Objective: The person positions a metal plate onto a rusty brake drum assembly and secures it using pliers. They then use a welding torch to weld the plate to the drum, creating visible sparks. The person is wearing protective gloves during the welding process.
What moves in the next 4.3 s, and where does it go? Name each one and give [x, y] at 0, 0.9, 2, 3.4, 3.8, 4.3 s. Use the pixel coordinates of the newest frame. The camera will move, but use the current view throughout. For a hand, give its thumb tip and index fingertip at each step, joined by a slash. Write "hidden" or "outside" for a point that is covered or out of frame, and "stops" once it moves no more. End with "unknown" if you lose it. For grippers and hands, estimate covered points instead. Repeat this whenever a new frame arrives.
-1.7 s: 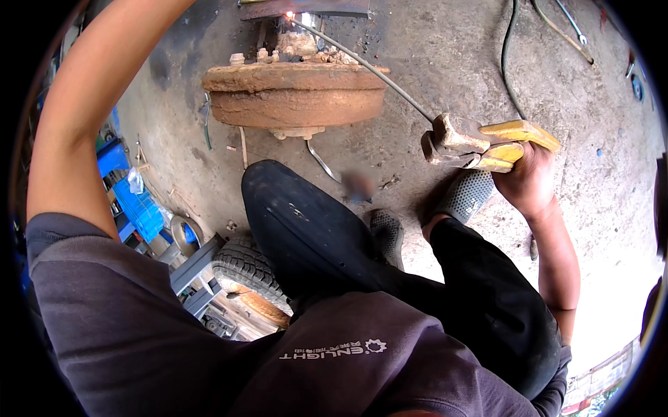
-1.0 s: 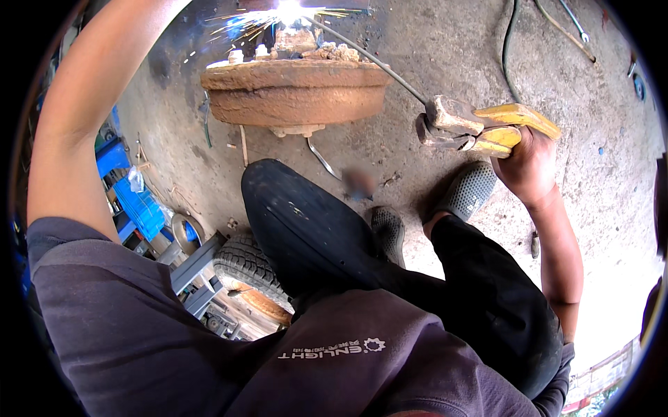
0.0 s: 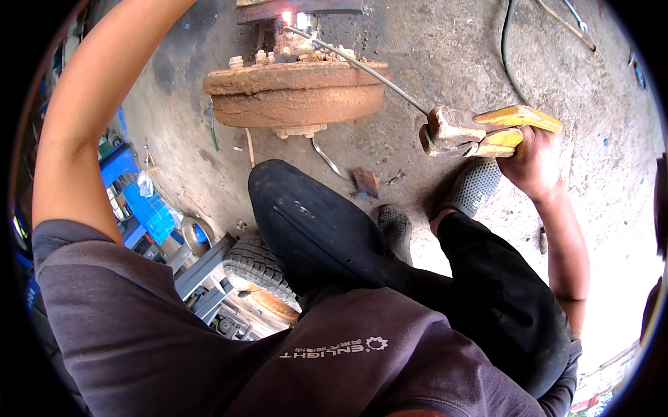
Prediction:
yellow electrode holder with welding rod: [488, 132] [484, 120] [484, 121] [483, 119] [483, 118] [489, 132]
right hand: [500, 139]/[504, 124] [500, 127]/[504, 112] [497, 130]/[502, 114] [496, 120]/[497, 110] [498, 120]/[496, 108] [498, 131]/[498, 117]

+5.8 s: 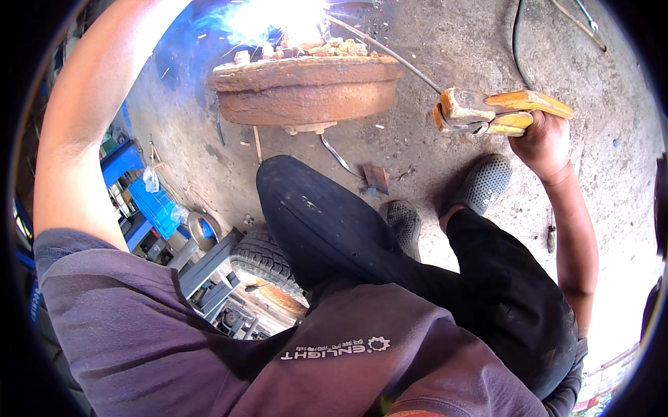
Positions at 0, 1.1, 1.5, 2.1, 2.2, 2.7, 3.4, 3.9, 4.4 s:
yellow electrode holder with welding rod: [498, 114] [566, 157] [575, 109] [596, 91] [605, 101] hidden hidden hidden hidden
tan metal plate with bolt holes: hidden hidden outside outside outside [190, 32] [283, 200] hidden hidden
right hand: [511, 117]/[514, 99] [547, 157]/[551, 141] [550, 122]/[553, 124] [571, 102]/[576, 101] [576, 109]/[584, 107] unknown

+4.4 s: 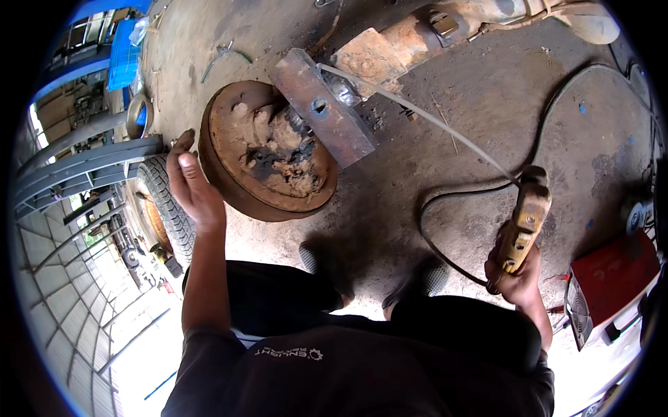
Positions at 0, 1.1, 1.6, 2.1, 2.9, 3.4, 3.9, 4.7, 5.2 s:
yellow electrode holder with welding rod: [525, 224] [510, 212] [509, 213] [513, 214] [506, 212] [525, 211] [508, 213] stops
left hand: [184, 154]/[186, 136] [200, 150]/[204, 129] stops
right hand: [488, 262]/[499, 256] [486, 257]/[496, 247] [488, 257]/[493, 245] [487, 257]/[497, 249] [485, 255]/[491, 244] [489, 255]/[499, 246] [484, 257]/[494, 248] [483, 255]/[489, 243] [483, 251]/[490, 242]

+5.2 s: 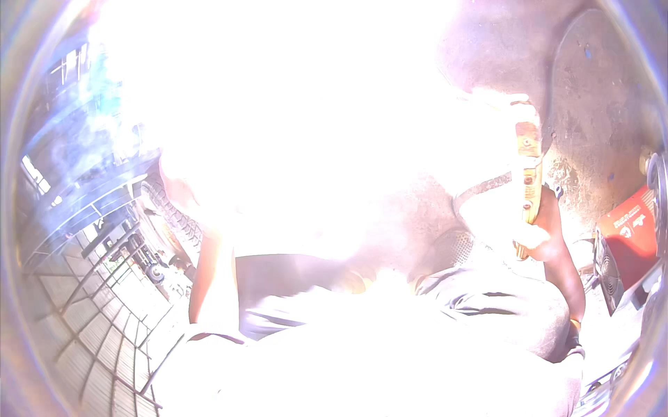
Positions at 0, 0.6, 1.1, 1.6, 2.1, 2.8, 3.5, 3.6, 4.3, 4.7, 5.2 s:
yellow electrode holder with welding rod: [528, 169] [525, 170] [521, 169] [522, 171] [529, 175] [518, 172] [518, 172] [518, 172] [533, 200] [533, 192] [540, 199]
left hand: [175, 156]/[180, 134] [173, 157]/[179, 134] [173, 157]/[181, 132] [173, 157]/[180, 132] [172, 155]/[179, 131] [171, 156]/[178, 134] [172, 157]/[178, 132] [172, 157]/[178, 132] [185, 149]/[180, 132] [176, 198]/[165, 171] [233, 303]/[219, 277]
right hand: [507, 217]/[513, 206] [507, 220]/[514, 209] [506, 220]/[511, 205] [508, 220]/[509, 202] [506, 221]/[514, 212] [505, 220]/[508, 202] [506, 219]/[505, 199] [506, 219]/[506, 199] [519, 208]/[520, 195] [527, 195]/[522, 193] [539, 361]/[575, 339]

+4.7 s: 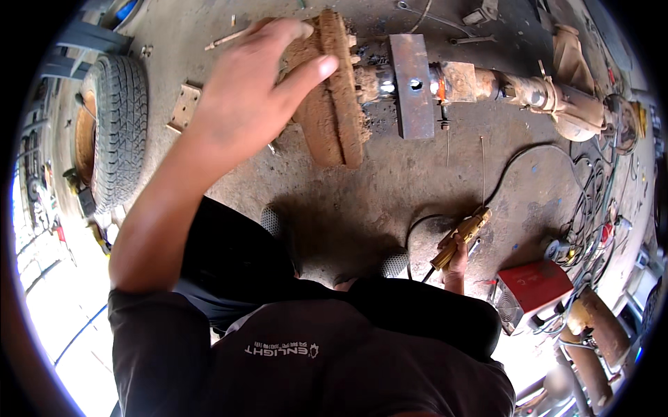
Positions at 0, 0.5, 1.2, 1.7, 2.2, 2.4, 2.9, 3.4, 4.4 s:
left hand: [322, 67]/[298, 36] [195, 244]/[194, 200] [224, 302]/[236, 287] [247, 332]/[254, 306] outside outside outside outside [520, 415]/[520, 411]
right hand: [458, 237]/[453, 236] [489, 332]/[512, 315] [373, 414]/[380, 407] outside/[291, 414] outside outside outside outside outside

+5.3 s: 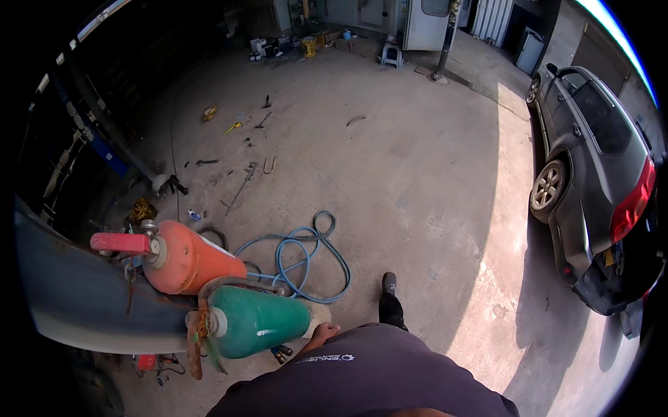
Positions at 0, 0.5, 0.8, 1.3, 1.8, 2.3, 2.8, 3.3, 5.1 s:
left hand: [337, 328]/[334, 333] [324, 295]/[327, 299] [337, 262]/[337, 268] [295, 135]/[295, 139] [284, 130]/[287, 134] [279, 115]/[278, 117] [256, 87]/[257, 89] [261, 79]/[260, 84] [209, 71]/[209, 72]
right hand: [422, 357]/[427, 353] [469, 206]/[470, 207] [414, 149]/[418, 149] [390, 150]/[393, 152] [360, 97]/[361, 98] [339, 99]/[342, 100] [320, 84]/[321, 86] [305, 60]/[305, 61] [246, 54]/[247, 55]

